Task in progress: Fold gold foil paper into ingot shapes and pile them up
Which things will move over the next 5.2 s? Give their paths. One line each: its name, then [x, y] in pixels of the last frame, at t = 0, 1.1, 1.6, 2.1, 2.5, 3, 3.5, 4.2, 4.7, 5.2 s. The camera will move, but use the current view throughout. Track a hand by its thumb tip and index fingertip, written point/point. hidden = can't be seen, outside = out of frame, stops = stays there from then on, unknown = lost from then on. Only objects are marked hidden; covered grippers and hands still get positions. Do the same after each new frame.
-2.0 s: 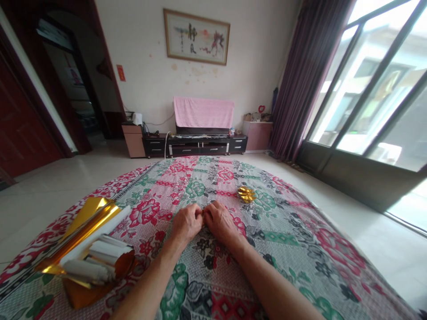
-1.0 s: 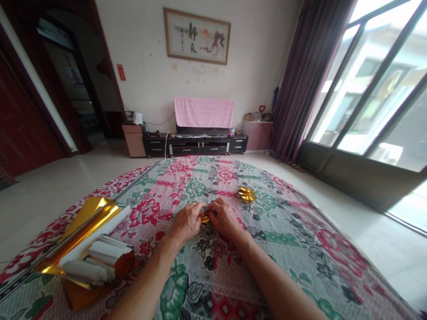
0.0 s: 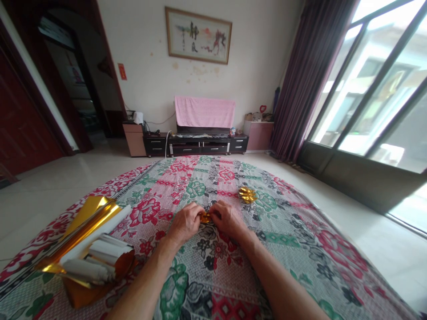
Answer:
left hand: [198, 215]/[204, 214] [197, 215]/[201, 217] [196, 221]/[202, 221] [201, 221]/[203, 218] [201, 221]/[201, 218] [202, 218]/[202, 218] [201, 213]/[204, 215] [202, 213]/[202, 215] [203, 211]/[204, 215] [201, 211]/[202, 204]
right hand: [214, 214]/[211, 215] [215, 217]/[211, 218] [218, 221]/[211, 222] [211, 222]/[209, 219] [214, 223]/[210, 221] [215, 220]/[211, 219] [213, 215]/[212, 215] [214, 209]/[210, 212] [208, 208]/[208, 214] [210, 207]/[204, 205]

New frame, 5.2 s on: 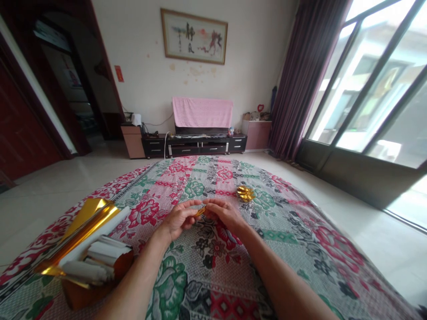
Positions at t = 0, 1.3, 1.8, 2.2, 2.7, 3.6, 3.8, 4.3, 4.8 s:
left hand: [199, 210]/[200, 204] [200, 211]/[202, 211] [199, 212]/[200, 215] [198, 211]/[200, 211] [196, 209]/[198, 204] stops
right hand: [207, 207]/[202, 205] [204, 211]/[204, 213] [203, 213]/[203, 217] [205, 212]/[201, 214] [204, 212]/[202, 210] [207, 210]/[205, 213] [209, 209]/[208, 210] [209, 207]/[208, 209] [209, 206]/[208, 205]

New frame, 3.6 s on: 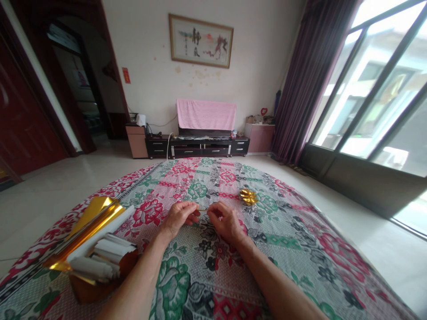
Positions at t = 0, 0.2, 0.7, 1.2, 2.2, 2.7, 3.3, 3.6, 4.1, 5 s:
right hand: [211, 212]/[209, 215] [213, 211]/[211, 212] [213, 209]/[212, 211] [213, 208]/[212, 207] [214, 208]/[211, 208] [213, 208]/[211, 207] [215, 204]/[209, 209] [207, 216]/[204, 210] [207, 211]/[208, 210] [209, 207]/[205, 207]

